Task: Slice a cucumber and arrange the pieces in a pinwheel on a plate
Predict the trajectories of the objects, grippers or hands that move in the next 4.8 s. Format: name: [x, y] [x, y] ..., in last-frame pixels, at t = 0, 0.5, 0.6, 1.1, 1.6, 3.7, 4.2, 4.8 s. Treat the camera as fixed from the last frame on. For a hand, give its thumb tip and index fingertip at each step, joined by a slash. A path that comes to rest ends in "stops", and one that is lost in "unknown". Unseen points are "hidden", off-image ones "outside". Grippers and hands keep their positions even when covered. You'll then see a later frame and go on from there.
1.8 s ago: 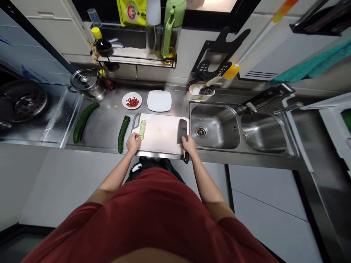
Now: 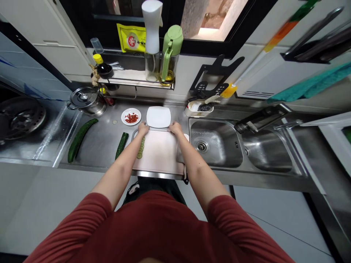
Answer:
white squarish plate: [159, 117] [158, 116] [159, 117] [162, 128] [162, 146] [161, 148] stops
small round dish of chopped red chili: [131, 117] [131, 117] [131, 117] [131, 117] [131, 117] [131, 117] [139, 119] [140, 124]
left hand: [148, 127]/[147, 123] [150, 126]/[150, 124] [151, 126]/[150, 124] [150, 138]/[150, 136] [150, 156]/[148, 154] [129, 123]/[126, 122] [135, 126]/[133, 124] [134, 131]/[132, 127]

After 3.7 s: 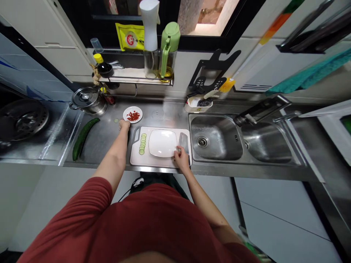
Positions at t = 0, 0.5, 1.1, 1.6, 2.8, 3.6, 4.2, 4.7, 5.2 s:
small round dish of chopped red chili: [133, 115] [141, 117] stops
thin cucumber slice: [141, 152] [141, 152] [141, 152] [141, 152] [151, 145] [158, 144] [158, 140] [158, 139] [161, 140]
left hand: [131, 121]/[128, 121] [137, 124]/[134, 123] [136, 129]/[134, 125] [139, 154]/[137, 152] [150, 145]/[148, 144] [153, 140]/[155, 147] [159, 144]/[157, 142] [160, 142]/[156, 138] [162, 141]/[158, 134]
right hand: [176, 152]/[176, 147] [174, 152]/[174, 147] [174, 153]/[174, 148] [172, 153]/[173, 148] [167, 146]/[166, 143] [161, 143]/[160, 143] [162, 146]/[159, 145] [162, 142]/[161, 143] [163, 140]/[163, 142]

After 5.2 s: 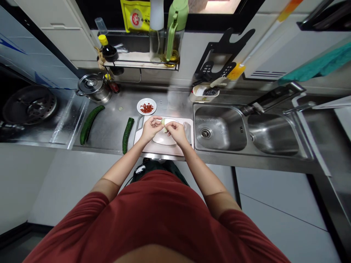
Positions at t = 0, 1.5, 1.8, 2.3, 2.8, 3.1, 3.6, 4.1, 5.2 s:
left hand: [165, 126]/[161, 120] [165, 125]/[166, 121] [165, 124]/[166, 121] [165, 123]/[167, 120] [165, 122]/[167, 120] [165, 123]/[167, 120] [164, 122]/[166, 119] [152, 132]/[153, 129] [144, 138]/[144, 137]
right hand: [166, 126]/[166, 127] [169, 125]/[169, 125] [169, 125]/[168, 125] [168, 126]/[167, 126] [168, 126]/[167, 126] [168, 126]/[167, 126] [169, 124]/[168, 123] [170, 134]/[168, 132] [169, 136]/[167, 134]

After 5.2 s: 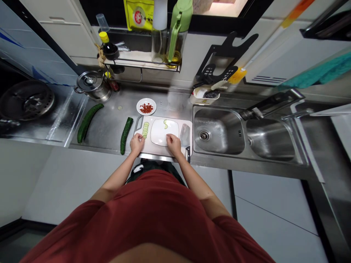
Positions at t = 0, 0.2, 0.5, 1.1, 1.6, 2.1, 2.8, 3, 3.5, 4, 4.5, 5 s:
thin cucumber slice: [144, 137] [146, 135] [153, 131] [160, 128] [161, 125] [160, 125] [159, 123] [159, 123] [159, 123] [162, 122] [164, 124] [166, 124]
left hand: [143, 138]/[142, 138] [146, 136]/[144, 135] [152, 130]/[149, 129] [160, 130]/[158, 127] [160, 121]/[163, 126] [161, 123]/[161, 121] [161, 127]/[160, 117] [161, 127]/[159, 116] [163, 125]/[160, 113] [164, 125]/[164, 113] [164, 122]/[162, 117] [164, 123]/[163, 122]
right hand: [168, 137]/[166, 136] [167, 137]/[165, 135] [164, 132]/[162, 130] [161, 127]/[161, 129] [164, 124]/[163, 125] [163, 126]/[160, 126] [163, 127]/[160, 125] [163, 128]/[160, 127] [163, 127]/[163, 129] [165, 125]/[165, 128] [167, 121]/[168, 123] [171, 121]/[169, 121]

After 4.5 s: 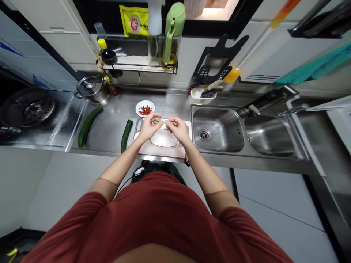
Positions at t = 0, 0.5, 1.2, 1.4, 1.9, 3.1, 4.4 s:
left hand: [163, 123]/[161, 117] [163, 124]/[162, 122] stops
right hand: [166, 121]/[167, 123] [170, 121]/[168, 121] [169, 123]/[167, 122] [169, 123]/[167, 123] [169, 123]/[167, 123] [169, 129]/[168, 126] [167, 131]/[167, 128]

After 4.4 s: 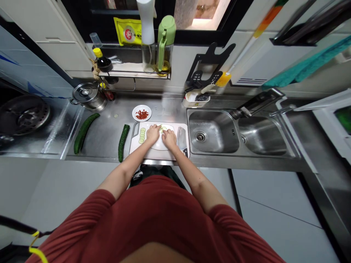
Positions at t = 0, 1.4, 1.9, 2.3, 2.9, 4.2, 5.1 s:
thin cucumber slice: [141, 140] [141, 140] [141, 140] [142, 141] [152, 134] [158, 129] [158, 128]
left hand: [158, 131]/[161, 127] [145, 138]/[146, 135] [142, 142]/[138, 141] [141, 142]/[139, 140] [152, 132]/[150, 130] [156, 125]/[159, 130] [159, 131]/[156, 127]
right hand: [163, 135]/[163, 132] [168, 142]/[167, 139] [171, 143]/[169, 141] [172, 142]/[170, 141] [161, 133]/[159, 132] [160, 130]/[158, 129] [160, 132]/[159, 132]

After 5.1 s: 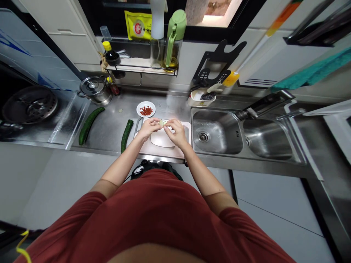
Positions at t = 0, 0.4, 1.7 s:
thin cucumber slice: [162, 123] [163, 123] [171, 135]
left hand: [163, 127]/[160, 122] [165, 128]/[161, 122] [169, 135]/[170, 132]
right hand: [165, 127]/[163, 127] [165, 126]/[165, 128] [173, 136]/[173, 137]

